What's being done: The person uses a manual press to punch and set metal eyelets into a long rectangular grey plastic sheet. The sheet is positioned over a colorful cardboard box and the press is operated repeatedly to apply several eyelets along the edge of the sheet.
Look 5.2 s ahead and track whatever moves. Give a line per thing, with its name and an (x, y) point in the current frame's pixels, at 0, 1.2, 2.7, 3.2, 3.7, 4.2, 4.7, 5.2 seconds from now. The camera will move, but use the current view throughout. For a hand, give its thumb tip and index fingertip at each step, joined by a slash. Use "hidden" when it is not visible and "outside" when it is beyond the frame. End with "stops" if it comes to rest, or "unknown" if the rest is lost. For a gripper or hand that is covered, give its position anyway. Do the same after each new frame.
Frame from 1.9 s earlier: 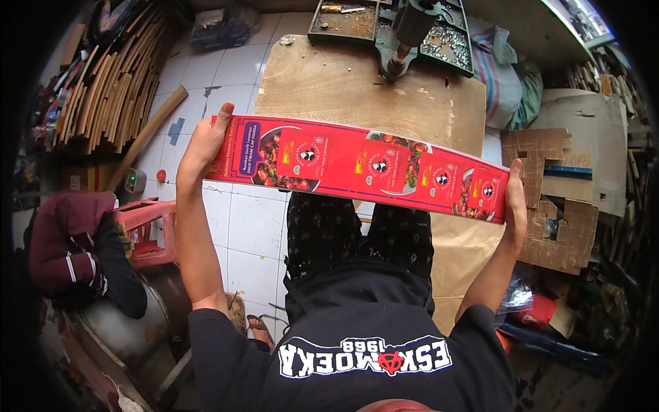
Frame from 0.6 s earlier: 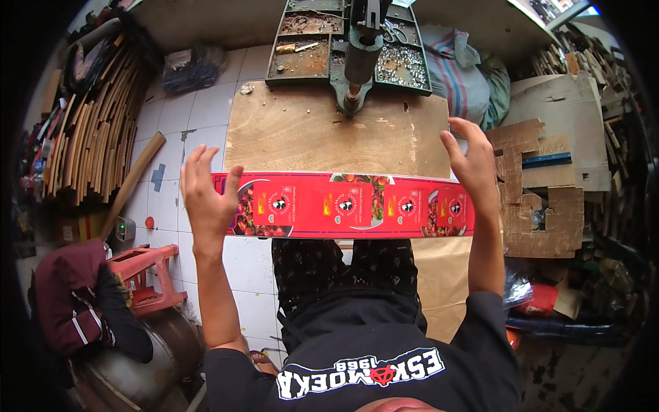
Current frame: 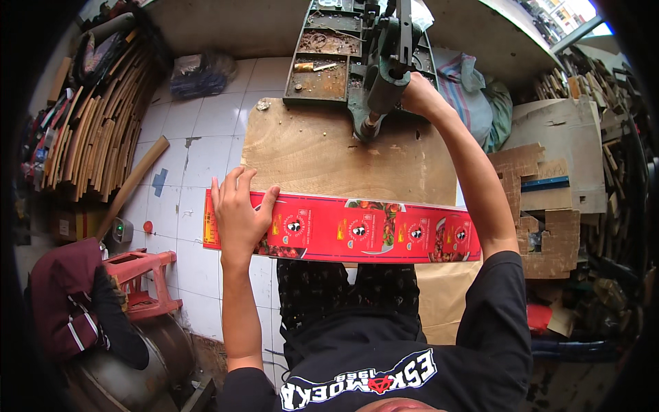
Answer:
long sheet with red printed front and grey back: (345, 228) (345, 228) (345, 228) (357, 225) (344, 223) (348, 206) (344, 231) (405, 227)
left hand: (274, 188)/(253, 173) (273, 184)/(255, 170) (198, 210)/(187, 197) (209, 213)/(204, 203) (191, 211)/(193, 195) (187, 217)/(171, 184) (235, 181)/(221, 157) (354, 161)/(352, 152)
right hand: (398, 95)/(389, 84) (411, 82)/(409, 75) (467, 199)/(486, 184) (481, 229)/(481, 223) (483, 231)/(488, 218) (545, 251)/(534, 237) (473, 242)/(466, 223) (431, 252)/(439, 220)

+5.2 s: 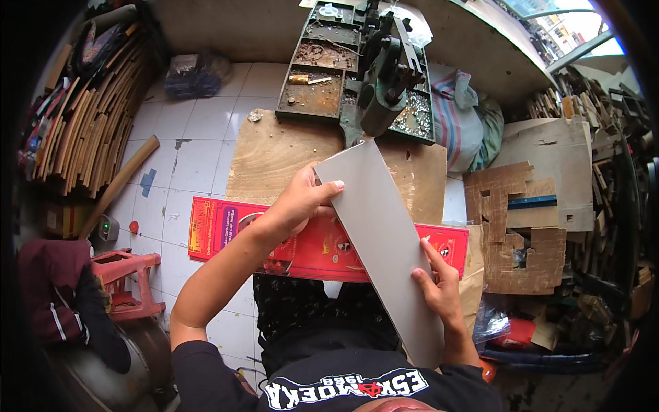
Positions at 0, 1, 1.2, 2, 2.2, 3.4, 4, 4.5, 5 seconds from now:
long sheet with red printed front and grey back: (389, 247) (389, 229) (388, 230) (387, 235) (388, 236) (377, 238) (375, 238) (378, 234) (398, 227)
left hand: (342, 180)/(340, 170) (348, 171)/(346, 166) (347, 170)/(345, 167) (347, 167)/(344, 164) (346, 168)/(344, 164) (346, 178)/(341, 174) (346, 178)/(340, 175) (347, 173)/(344, 170) (362, 165)/(362, 165)
right hand: (415, 271)/(424, 241) (420, 261)/(428, 234) (421, 261)/(428, 233) (421, 257)/(428, 228) (420, 260)/(423, 233) (403, 114)/(406, 110) (372, 142)/(371, 132) (410, 186)/(406, 164) (413, 213)/(422, 182)

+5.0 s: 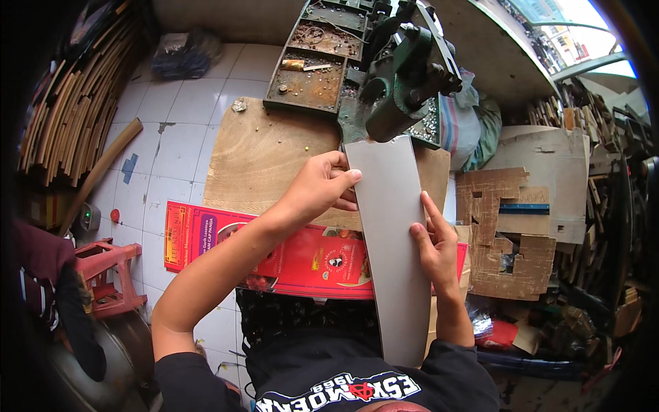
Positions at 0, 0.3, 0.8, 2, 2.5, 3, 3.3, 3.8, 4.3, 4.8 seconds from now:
long sheet with red printed front and grey back: (396, 245) (395, 244) (395, 243) (406, 262) (398, 269) (414, 278) (416, 276) (380, 212) (350, 190) (356, 190)
left hand: (361, 171)/(360, 170) (361, 172)/(360, 169) (360, 171)/(359, 170) (369, 192)/(377, 172) (344, 183)/(357, 191) (315, 226)/(328, 223) (322, 227)/(326, 228) (175, 212)/(150, 192) (174, 225)/(159, 208) (203, 180)/(202, 150)
right hand: (412, 226)/(425, 193) (411, 227)/(423, 195) (411, 226)/(422, 195) (450, 303)/(388, 267) (413, 341)/(419, 277) (420, 303)/(434, 273) (423, 300)/(433, 272) (364, 247)/(347, 192) (452, 220)/(473, 202) (457, 215)/(467, 204)

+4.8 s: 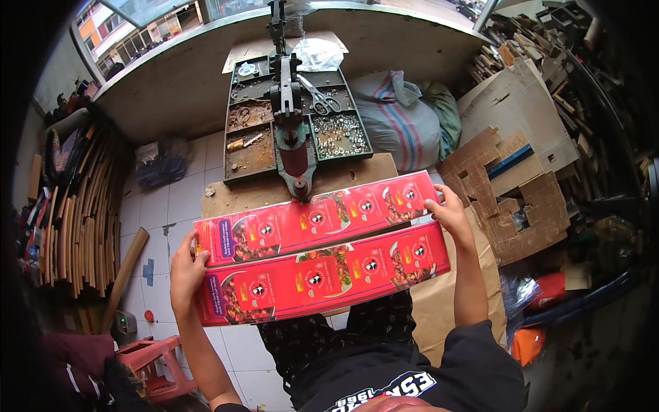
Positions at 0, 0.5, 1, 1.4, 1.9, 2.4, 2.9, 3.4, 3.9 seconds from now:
long sheet with red printed front and grey back: (324, 279) (317, 278) (320, 279) (332, 256) (324, 271) stops
left hand: (204, 253)/(197, 232) (177, 277)/(167, 266) (181, 299)/(176, 289) (192, 271)/(193, 259) (217, 265)/(200, 250) stops
right hand: (427, 201)/(434, 187) (439, 223)/(450, 212) (443, 236)/(449, 224) (476, 222)/(475, 213) (470, 215)/(466, 222) (333, 145)/(328, 138) (341, 133)/(335, 132) (341, 138)/(336, 137) (335, 141)/(332, 137)

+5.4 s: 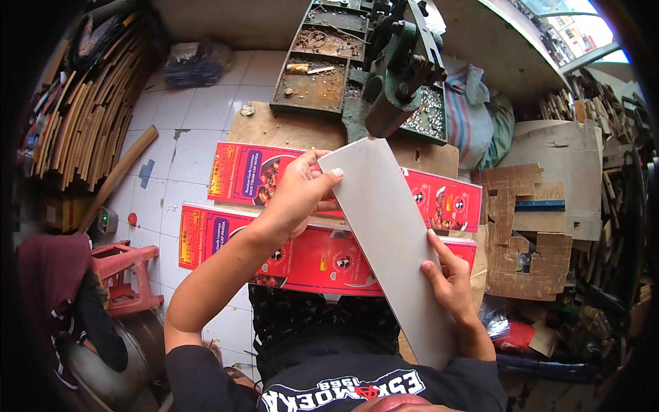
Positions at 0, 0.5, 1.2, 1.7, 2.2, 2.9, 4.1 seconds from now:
long sheet with red printed front and grey back: (396, 247) (395, 239) (396, 241) (394, 244) (390, 262) (385, 257) (384, 256)
left hand: (342, 170)/(338, 160) (344, 170)/(340, 161) (346, 167)/(340, 159) (345, 167)/(340, 159) (349, 188)/(346, 171) stops
right hand: (423, 265)/(431, 232) (423, 263)/(432, 232) (424, 261)/(432, 229) (423, 259)/(431, 228) (436, 150)/(435, 139) (418, 104)/(417, 100) (415, 104)/(415, 97)

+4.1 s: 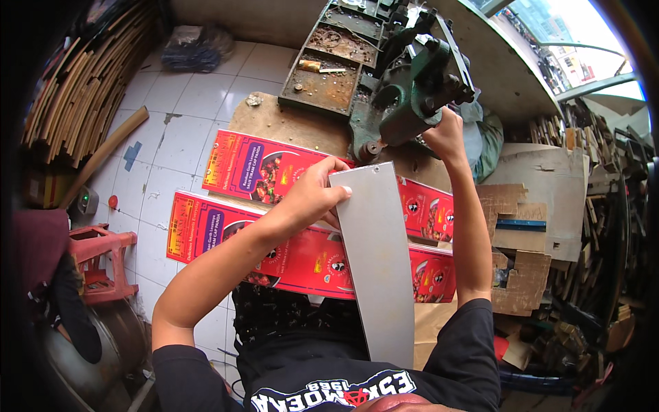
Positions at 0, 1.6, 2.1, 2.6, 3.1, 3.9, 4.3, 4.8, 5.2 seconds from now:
long sheet with red printed front and grey back: (380, 262) (382, 266) (388, 258) (399, 244) (399, 245) (400, 247) (411, 261) (367, 198) (374, 201)
left hand: (351, 190)/(350, 176) (353, 188)/(350, 175) (357, 181)/(355, 167) (365, 167)/(364, 163) (367, 167)/(367, 162) (365, 165)/(358, 151) (372, 183)/(370, 163) (191, 170)/(191, 143) (187, 202)/(184, 185)
right hand: (420, 116)/(420, 110) (391, 164)/(377, 147) (409, 229)/(413, 197) (412, 222)/(425, 189) (412, 223)/(425, 191) (412, 221)/(424, 190) (452, 301)/(402, 265) (430, 304)/(432, 239) (384, 240)/(377, 181)

